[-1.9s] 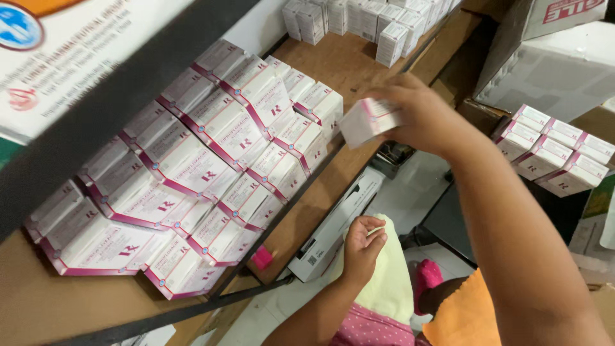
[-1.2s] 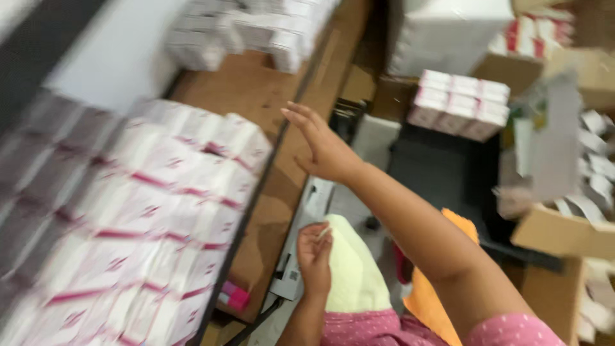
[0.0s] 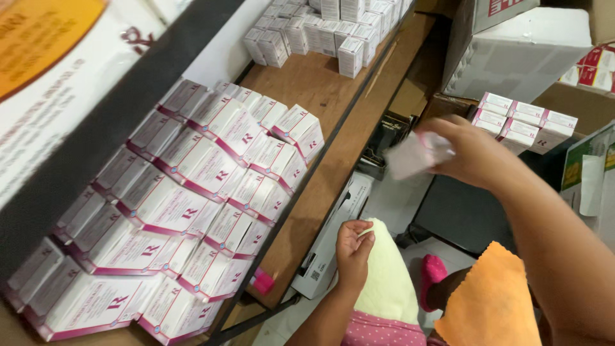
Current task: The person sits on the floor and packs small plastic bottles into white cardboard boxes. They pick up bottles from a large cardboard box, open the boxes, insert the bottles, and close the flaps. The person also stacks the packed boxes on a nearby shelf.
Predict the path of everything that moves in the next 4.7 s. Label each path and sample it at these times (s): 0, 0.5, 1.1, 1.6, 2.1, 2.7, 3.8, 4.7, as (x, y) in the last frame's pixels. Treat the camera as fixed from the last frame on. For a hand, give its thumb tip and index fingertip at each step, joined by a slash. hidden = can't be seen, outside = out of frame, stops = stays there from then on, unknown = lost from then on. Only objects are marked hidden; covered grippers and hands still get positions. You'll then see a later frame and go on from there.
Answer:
white and pink medicine box: (418, 156) (323, 145) (338, 95) (321, 106) stops
white and pink medicine box: (517, 136) (517, 136) (517, 136) (517, 136) (512, 145) (421, 168) (296, 45) (304, 98)
small pale stick: (365, 232) (345, 239) (347, 239) (344, 236) (371, 228) hidden hidden (377, 243)
left hand: (372, 237)/(364, 226) (351, 242)/(344, 231) (350, 242)/(343, 232) (349, 239)/(343, 230) (377, 233)/(371, 222) (408, 228)/(388, 188) (373, 247)/(363, 226) (388, 251)/(382, 234)
right hand: (436, 173)/(425, 135) (339, 149)/(304, 128) (347, 111)/(328, 80) (361, 124)/(344, 88) (504, 168)/(523, 142) (432, 182)/(429, 149) (314, 63)/(297, 10) (457, 131)/(476, 94)

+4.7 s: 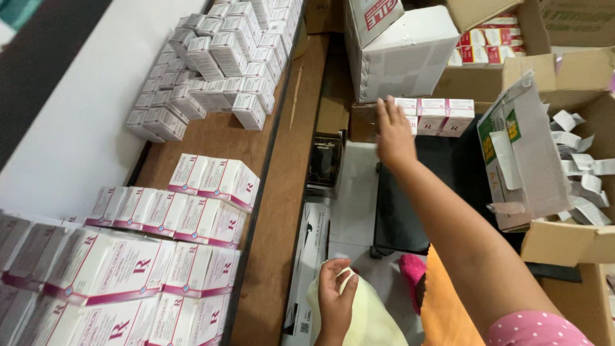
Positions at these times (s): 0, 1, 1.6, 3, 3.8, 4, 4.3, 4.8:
white and pink medicine box: (408, 125) (383, 196) (168, 93) (199, 155) stops
white and pink medicine box: (406, 107) (406, 107) (406, 107) (394, 123) (130, 126) (140, 130) hidden hidden
left hand: (355, 276)/(345, 262) (366, 274)/(338, 239) (182, 118)/(154, 65) (385, 129)/(387, 114) (151, 107)/(132, 88) (151, 133)/(131, 120) (184, 103)/(154, 103) (439, 115)/(466, 71)
right hand: (378, 137)/(379, 100) (391, 204)/(381, 177) (386, 241)/(383, 234) (371, 247)/(369, 239) (375, 245)/(373, 235) (374, 245)/(371, 236) (373, 245)/(370, 235) (379, 237)/(377, 228)

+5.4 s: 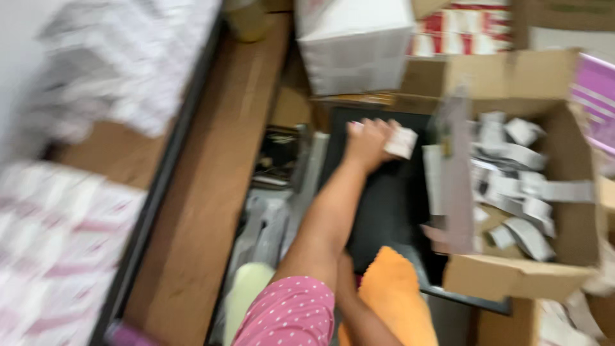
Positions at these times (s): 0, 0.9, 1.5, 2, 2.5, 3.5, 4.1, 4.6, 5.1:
white and pink medicine box: (363, 133) outside outside outside outside hidden hidden hidden hidden
white and pink medicine box: (400, 142) (267, 290) outside outside outside hidden hidden hidden hidden
cardboard carton of paper labels: (519, 178) (519, 178) (519, 178) (519, 178) (519, 178) (519, 178) (489, 181) (498, 242) (498, 242)
cardboard carton of flat medicine boxes: (567, 322) hidden hidden hidden hidden (579, 322) (570, 298) (555, 305) outside
left hand: (398, 155)/(392, 124) outside outside outside outside outside (414, 216)/(409, 216) (392, 245)/(416, 213) outside
right hand: (321, 253)/(325, 244) (254, 323)/(256, 304) outside outside outside outside outside (442, 317)/(443, 308) outside

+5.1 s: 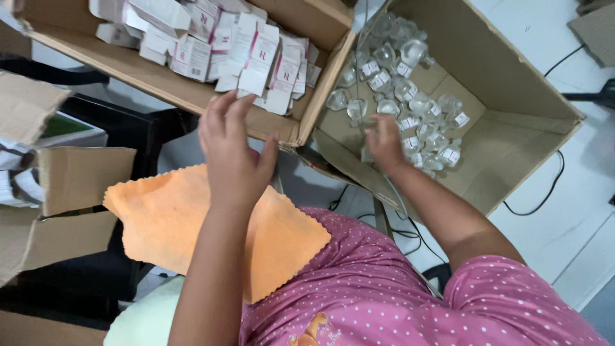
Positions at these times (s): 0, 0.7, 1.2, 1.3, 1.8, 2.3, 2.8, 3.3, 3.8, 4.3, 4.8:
cardboard carton of flat medicine boxes: (202, 53) (222, 68) (255, 65) (259, 56) outside stops
small clear plastic bottle: hidden (414, 160) (431, 169) (434, 163) (331, 150) (98, 222) (116, 201) (119, 189) (112, 208) (102, 234) (102, 234)
white and pink medicine box with open flaps: hidden hidden hidden hidden hidden hidden (323, 9) outside (107, 245) (85, 316) (126, 265)
left hand: (268, 141)/(243, 103) (283, 134)/(276, 114) (302, 129)/(295, 111) (303, 128)/(295, 110) (328, 189)/(289, 138) (110, 201)/(78, 220) (132, 188)/(88, 203) (122, 198)/(82, 210) (144, 314)/(57, 296) (132, 306)/(54, 330) (156, 257)/(96, 269)
right hand: (368, 135)/(370, 124) (414, 175)/(421, 151) (420, 169)/(424, 165) (426, 163)/(430, 161) (326, 166)/(313, 139) (253, 72)/(252, 50) (308, 34)/(315, 18) outside (200, 250)/(176, 245) (140, 326)/(94, 308) (136, 269)/(103, 240)

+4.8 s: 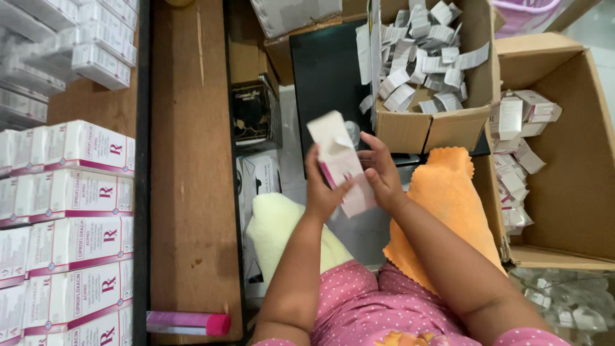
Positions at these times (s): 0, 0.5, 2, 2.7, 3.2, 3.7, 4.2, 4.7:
white and pink medicine box with open flaps: (341, 165) (329, 166) (322, 160) (321, 154) (306, 145) (320, 137) stops
white paper label: hidden hidden hidden hidden hidden (405, 88) (453, 77) (406, 142)
left hand: (351, 180)/(314, 147) (316, 161)/(305, 147) (323, 181)/(299, 151) (344, 182)/(289, 146) (329, 165)/(280, 147) (336, 160)/(306, 145) (367, 159)/(357, 146) (361, 150)/(352, 122)
right hand: (364, 175)/(362, 143) (356, 183)/(353, 165) (354, 176)/(359, 161) (358, 170)/(352, 161) (363, 158)/(373, 133) (397, 94)/(397, 89) (452, 75)/(468, 68) (416, 134)/(413, 131)

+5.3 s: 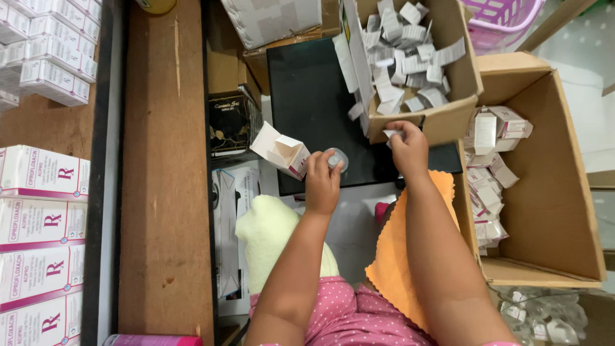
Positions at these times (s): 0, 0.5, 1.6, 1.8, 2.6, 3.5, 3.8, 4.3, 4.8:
small clear plastic bottle: (336, 162) (346, 180) (333, 185) (335, 184) (323, 159) (345, 149) (322, 163) (312, 140) (304, 147)
white and pink medicine box with open flaps: (283, 153) (283, 153) (283, 153) (283, 153) (283, 153) (283, 153) (285, 149) (297, 151) (301, 147)
white paper label: (392, 136) (347, 165) (340, 190) (341, 190) hidden hidden hidden hidden hidden
left hand: (341, 163)/(332, 151) (349, 174)/(341, 159) (339, 174)/(325, 162) (346, 177)/(327, 161) (341, 192)/(307, 165) (316, 168)/(281, 158) (311, 161)/(277, 140) (320, 160)/(293, 156) (320, 165)/(295, 154)
right hand: (396, 136)/(391, 129) (357, 159)/(350, 159) (348, 201)/(327, 170) (338, 204)/(326, 174) (326, 171)/(331, 150) (344, 153)/(345, 145) (328, 168)/(322, 155) (309, 159)/(320, 126) (305, 162)/(314, 133)

